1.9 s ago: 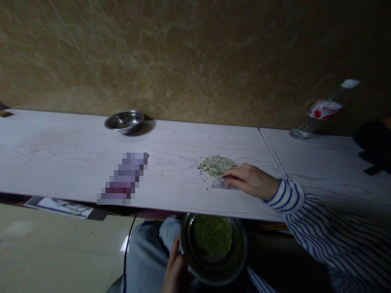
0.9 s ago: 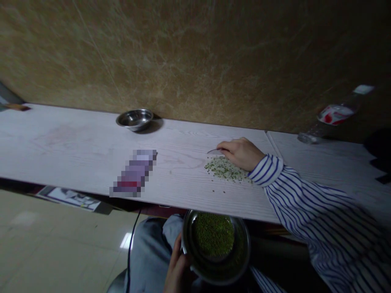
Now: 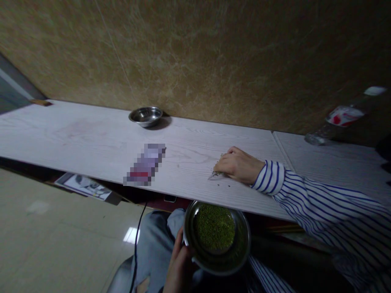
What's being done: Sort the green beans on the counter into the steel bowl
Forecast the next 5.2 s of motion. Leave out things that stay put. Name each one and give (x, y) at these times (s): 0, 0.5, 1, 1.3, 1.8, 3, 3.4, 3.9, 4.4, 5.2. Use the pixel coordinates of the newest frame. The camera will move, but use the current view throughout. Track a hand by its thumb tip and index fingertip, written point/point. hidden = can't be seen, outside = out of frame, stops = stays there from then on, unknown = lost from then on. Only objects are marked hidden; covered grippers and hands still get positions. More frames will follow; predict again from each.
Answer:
clear plastic scraper: (216, 176) (226, 168) (219, 176) (229, 181) (236, 180) (230, 185) (228, 182) (228, 184) (226, 184) (230, 181)
pile of mixed mung beans and rice: (224, 165) (227, 168) (228, 167) (231, 168) (234, 167) stops
right hand: (222, 170)/(218, 175) (231, 168)/(222, 167) (224, 174)/(219, 175) (236, 178)/(229, 180) (243, 182)/(234, 179) (239, 190)/(229, 185) (237, 186)/(227, 180) (237, 189)/(227, 184) (235, 189)/(226, 185) (238, 185)/(228, 179)

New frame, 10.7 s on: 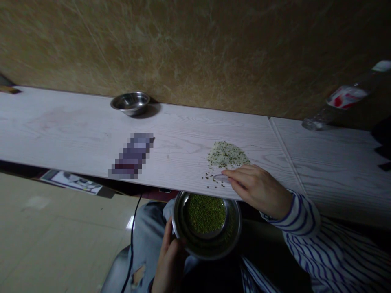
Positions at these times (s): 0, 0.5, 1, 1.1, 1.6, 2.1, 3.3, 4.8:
large steel bowl of mung beans: (206, 222) (206, 222) (204, 223) (203, 222) (202, 222) (201, 223) (198, 222) (191, 219)
clear plastic scraper: (222, 177) (220, 174) (220, 169) (225, 166) (231, 166) (222, 165) (216, 162) (204, 167)
left hand: (184, 235)/(176, 208) (183, 234)/(175, 208) (182, 233)/(176, 207) (182, 233)/(176, 208) (180, 233)/(174, 208) (178, 234)/(173, 210) (177, 236)/(170, 210) (167, 236)/(162, 211)
right hand: (230, 178)/(219, 175) (228, 175)/(218, 172) (228, 170)/(218, 166) (232, 167)/(221, 163) (238, 166)/(229, 161) (228, 166)/(218, 163) (222, 164)/(213, 160) (210, 165)/(201, 163)

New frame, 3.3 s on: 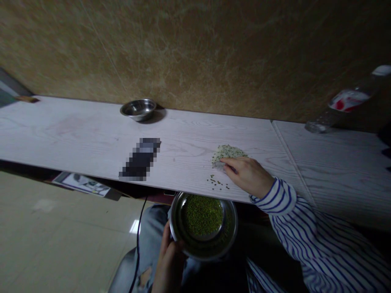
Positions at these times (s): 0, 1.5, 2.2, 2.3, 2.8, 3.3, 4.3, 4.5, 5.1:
large steel bowl of mung beans: (203, 224) (197, 221) (161, 221) (160, 221) (170, 218) (190, 221) (210, 226) (210, 227) (206, 232)
clear plastic scraper: (221, 165) (209, 169) (161, 176) (164, 171) (171, 144) (213, 162) (233, 173) (227, 177) (215, 192)
left hand: (183, 237)/(176, 212) (174, 237)/(168, 212) (134, 245)/(134, 221) (133, 244)/(134, 220) (143, 242)/(143, 217) (167, 236)/(166, 214) (183, 233)/(182, 209) (185, 234)/(183, 210) (177, 243)/(177, 217)
right hand: (226, 166)/(217, 163) (215, 168)/(206, 165) (148, 166)/(140, 168) (152, 162)/(144, 164) (172, 140)/(168, 141) (221, 163)/(210, 156) (240, 176)/(230, 168) (234, 180)/(226, 171) (223, 194)/(212, 186)

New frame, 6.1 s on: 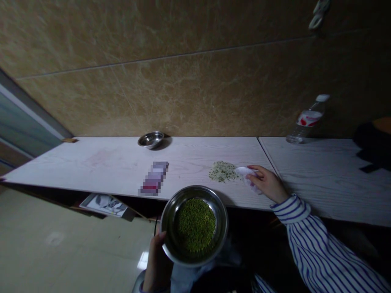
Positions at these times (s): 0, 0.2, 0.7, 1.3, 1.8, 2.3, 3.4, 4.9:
large steel bowl of mung beans: (196, 230) (198, 228) (204, 239) (211, 253) (216, 248) (219, 252) (223, 248) (226, 238)
clear plastic scraper: (246, 173) (245, 174) (200, 179) (226, 171) (242, 173) (246, 174) (234, 169) (236, 176)
right hand: (245, 176)/(245, 169) (242, 176)/(241, 170) (204, 179)/(202, 175) (226, 173)/(225, 168) (241, 173)/(241, 169) (245, 174)/(246, 171) (237, 171)/(232, 166) (242, 178)/(235, 173)

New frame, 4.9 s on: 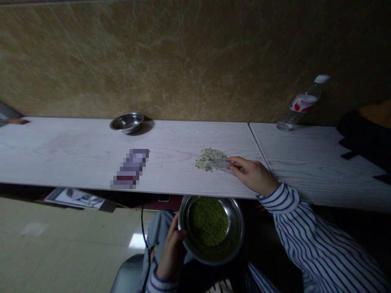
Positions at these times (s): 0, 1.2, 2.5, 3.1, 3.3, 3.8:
clear plastic scraper: (224, 164) (204, 148) (216, 155) (213, 165) (213, 167) (232, 175)
right hand: (231, 167)/(224, 161) (211, 146)/(207, 147) (224, 157)/(218, 154) (221, 167)/(213, 164) (221, 169)/(213, 167) (243, 175)/(235, 174)

